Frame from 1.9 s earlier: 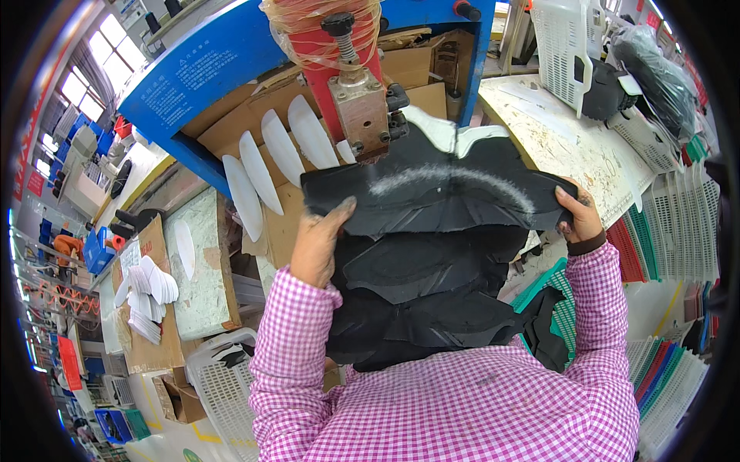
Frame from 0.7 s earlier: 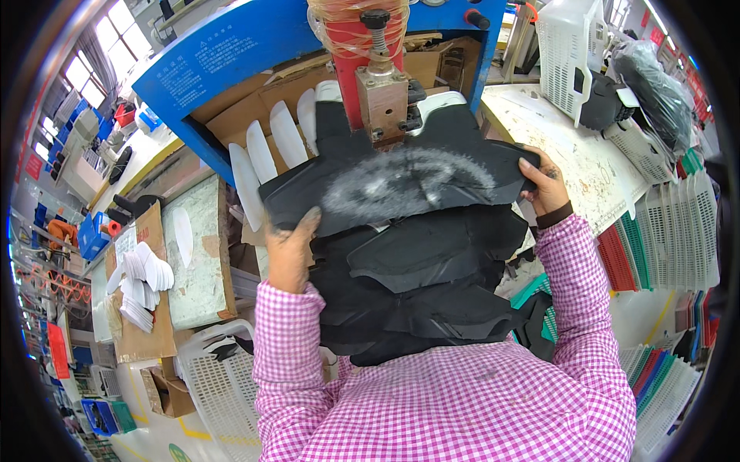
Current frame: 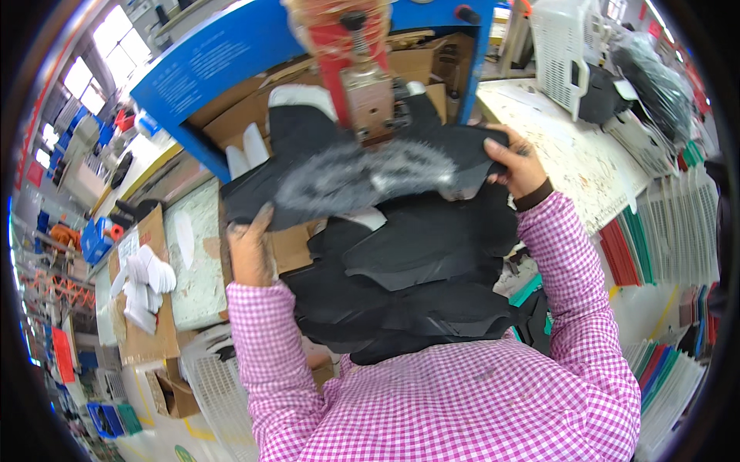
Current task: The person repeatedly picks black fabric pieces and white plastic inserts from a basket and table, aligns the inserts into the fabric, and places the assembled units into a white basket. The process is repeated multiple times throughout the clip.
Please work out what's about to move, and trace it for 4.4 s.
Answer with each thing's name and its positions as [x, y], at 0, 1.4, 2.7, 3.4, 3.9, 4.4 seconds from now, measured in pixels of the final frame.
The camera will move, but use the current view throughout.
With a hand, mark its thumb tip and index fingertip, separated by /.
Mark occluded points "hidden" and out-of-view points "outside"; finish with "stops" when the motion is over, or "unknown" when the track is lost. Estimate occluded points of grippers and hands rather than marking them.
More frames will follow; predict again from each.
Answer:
black fabric shoe upper with white trim: [368, 173] [371, 271] [395, 253] stops
white half-moon plastic insert: [626, 187] [634, 176] [337, 334] [331, 372] [404, 349] [441, 268]
left hand: [265, 214]/[257, 204] [259, 281]/[253, 273] [306, 263]/[325, 261] [388, 310]/[381, 251] [414, 332]/[380, 249] [379, 318]/[391, 309]
right hand: [486, 145]/[481, 131] [639, 196]/[642, 194] [455, 229]/[454, 227] [442, 265]/[428, 253] [458, 243]/[457, 243] [485, 229]/[483, 228]

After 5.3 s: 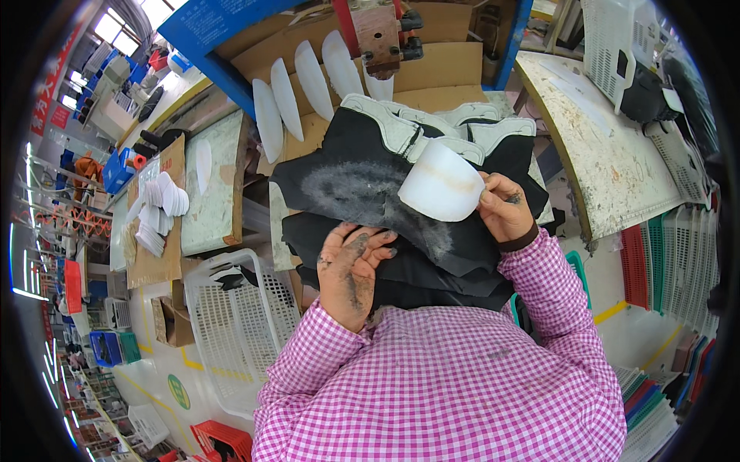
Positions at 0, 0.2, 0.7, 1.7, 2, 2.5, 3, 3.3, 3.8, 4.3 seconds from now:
black fabric shoe upper with white trim: [387, 194] [387, 194] [378, 188] [358, 183] [359, 183] [362, 178] [358, 170] [360, 168] [353, 168] [318, 165]
white half-moon plastic insert: [441, 184] [437, 187] [439, 188] [380, 213] [377, 215] [388, 221] [386, 218] [386, 222] [363, 206] [319, 199]
left hand: [355, 241]/[356, 223] [351, 238]/[350, 224] [380, 229]/[365, 195] [395, 242]/[378, 196] [394, 242]/[378, 197] [393, 257]/[392, 214] [393, 222]/[390, 197] [389, 219]/[387, 201] [353, 197]/[351, 187] [298, 199]/[297, 188]
right hand: [485, 196]/[482, 194] [481, 198]/[479, 196] [482, 199]/[480, 196] [430, 253]/[433, 241] [425, 262]/[426, 247] [435, 261]/[430, 240] [417, 260]/[422, 243] [406, 253]/[405, 232] [421, 235]/[424, 231] [442, 340]/[423, 278]

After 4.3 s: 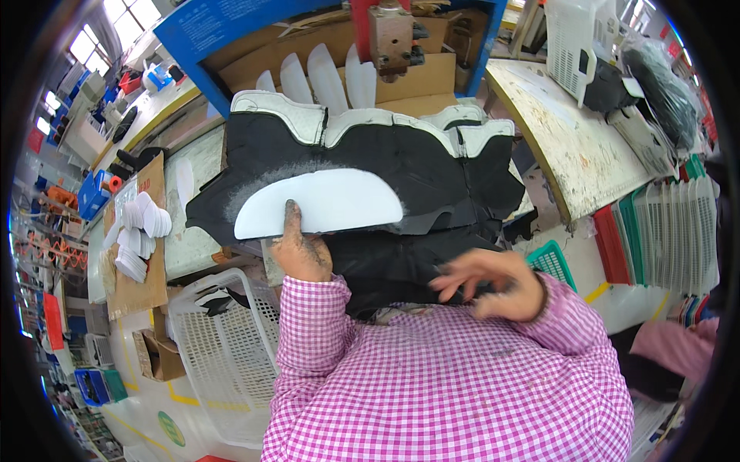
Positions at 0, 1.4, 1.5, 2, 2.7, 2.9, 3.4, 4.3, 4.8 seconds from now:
black fabric shoe upper with white trim: [330, 162] [413, 181] [427, 170] [469, 199] [521, 154] [547, 148] [502, 166] [362, 247] hidden
white half-moon plastic insert: [318, 203] [416, 208] [433, 203] [466, 193] [511, 180] [534, 186] [431, 196] [382, 274] hidden
left hand: [298, 204]/[294, 195] [376, 215]/[372, 198] [410, 231]/[407, 211] [451, 241]/[446, 209] [475, 262]/[480, 236] [457, 262]/[460, 239] [439, 220]/[433, 195] [407, 248]/[403, 217] [297, 260]/[284, 232]
right hand: [466, 315]/[439, 261] [432, 216]/[441, 195] [448, 208]/[457, 192] [474, 222]/[485, 202] [523, 180]/[527, 161] [536, 186]/[545, 169] [480, 212]/[499, 174] [382, 254]/[341, 224] [243, 300]/[209, 306]

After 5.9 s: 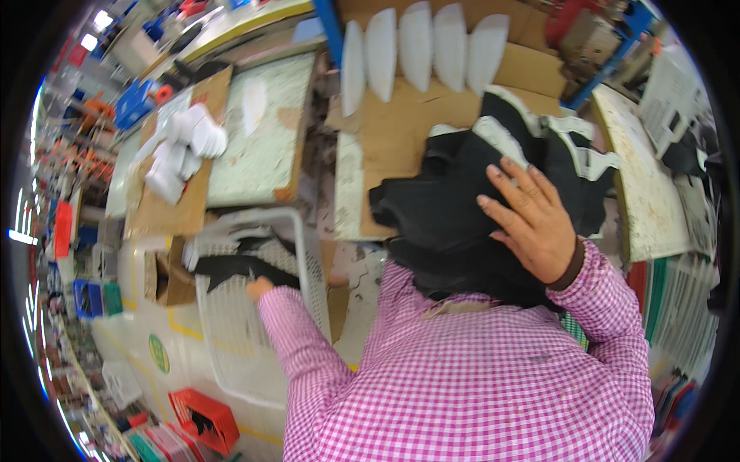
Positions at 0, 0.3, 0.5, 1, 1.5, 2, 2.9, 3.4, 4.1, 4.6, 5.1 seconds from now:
black fabric shoe upper with white trim: [243, 270] [262, 275] [260, 254] [260, 244] stops
black fabric shoe upper with white trim: [555, 179] [555, 179] [555, 179] [557, 191] [543, 205] [480, 175] [442, 81] [522, 137] [546, 113] [533, 128] [448, 80]
left hand: [259, 283]/[254, 282] [254, 287]/[256, 289] [250, 261]/[254, 263] [238, 244]/[243, 243] [534, 270]/[548, 234] [443, 200]/[439, 176] [333, 89]/[333, 81] [446, 114]/[437, 101] [480, 78]/[458, 64] [466, 107]/[444, 92] [321, 78]/[317, 76]
right hand: [507, 232]/[489, 198] [537, 224]/[530, 189] [539, 230]/[538, 188] [542, 239]/[551, 192] [601, 274]/[622, 241] [606, 236]/[625, 193] [563, 97]/[559, 97] [625, 173]/[621, 167] [634, 151]/[631, 144] [626, 160]/[622, 150] [569, 108]/[564, 103]

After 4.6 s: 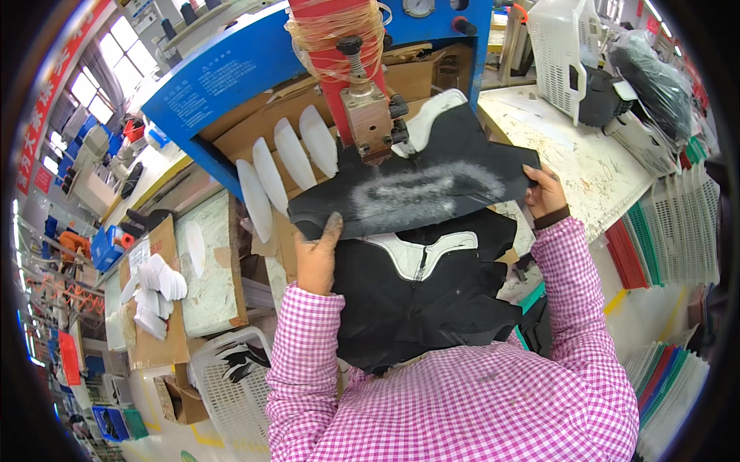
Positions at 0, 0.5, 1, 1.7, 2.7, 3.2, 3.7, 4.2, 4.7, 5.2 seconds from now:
black fabric shoe upper with white trim: [416, 188] [311, 198] [402, 172] [402, 201] [358, 267] [356, 268] [385, 252] [398, 230] stops
white half-moon plastic insert: [544, 130] [544, 130] [544, 130] [544, 130] [544, 130] [566, 152] [613, 184] [513, 314] [365, 298] [453, 282]
left hand: [328, 218]/[312, 208] [217, 240]/[217, 235] [302, 191]/[293, 182] [297, 221]/[288, 208] [260, 268]/[274, 258] [255, 244]/[261, 238] [284, 215]/[286, 200] [341, 239]/[363, 191] [287, 255]/[320, 240] [421, 309]/[416, 249]
right hand: [521, 165]/[515, 157] [427, 161]/[424, 156] [514, 154]/[510, 145] [522, 197]/[513, 176] [562, 166]/[564, 159] [549, 191]/[558, 186] [578, 213]/[580, 208] [552, 238]/[545, 225] [458, 255]/[450, 250] [486, 252]/[473, 237]

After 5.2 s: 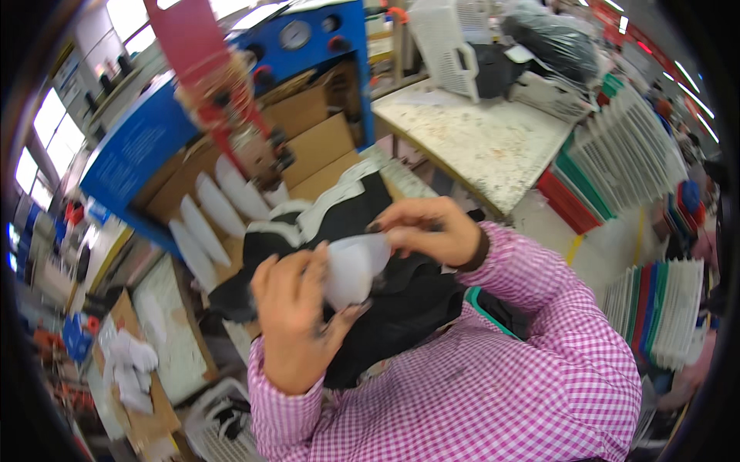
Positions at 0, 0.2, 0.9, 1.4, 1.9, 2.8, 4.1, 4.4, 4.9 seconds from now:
black fabric shoe upper with white trim: [318, 248] [318, 248] [318, 248] [309, 278] [310, 273] [288, 259] [280, 254] [274, 255] [282, 252]
white half-moon plastic insert: [350, 268] [362, 264] [360, 211] [361, 261] [368, 261] [309, 289] [316, 294] [315, 297] [320, 293]
left hand: [349, 308]/[322, 253] [359, 298]/[341, 245] [293, 330]/[299, 319] [283, 315]/[286, 311] [281, 296]/[289, 295] [289, 293]/[294, 300] [314, 294]/[306, 277] [312, 287]/[302, 274] [302, 280]/[301, 275]
right hand: [391, 238]/[378, 230] [403, 238]/[392, 239] [393, 203]/[389, 205] [394, 251]/[392, 250] [411, 258]/[397, 249] [353, 296]/[355, 291] [316, 296]/[291, 283] [310, 293]/[280, 284] [321, 295]/[292, 294]

